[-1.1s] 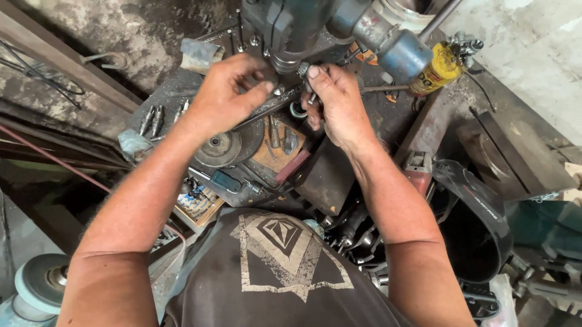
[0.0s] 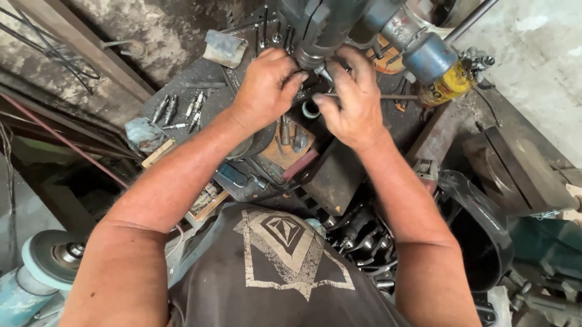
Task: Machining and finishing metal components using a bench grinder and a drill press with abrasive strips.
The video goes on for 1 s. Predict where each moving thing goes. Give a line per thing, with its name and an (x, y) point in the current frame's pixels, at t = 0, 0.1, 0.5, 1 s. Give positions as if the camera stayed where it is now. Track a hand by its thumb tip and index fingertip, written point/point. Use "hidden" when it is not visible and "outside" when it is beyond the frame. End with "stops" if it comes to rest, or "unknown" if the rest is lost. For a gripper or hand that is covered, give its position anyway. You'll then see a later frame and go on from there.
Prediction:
metal chuck key: (325, 75) (327, 75) (322, 74) (338, 79)
left hand: (304, 77)/(297, 78) (304, 76)/(296, 80) (300, 83)/(295, 83) (259, 93)/(260, 94)
right hand: (318, 91)/(330, 67) (335, 84)/(335, 61) (325, 87)/(324, 79) (346, 99)/(337, 90)

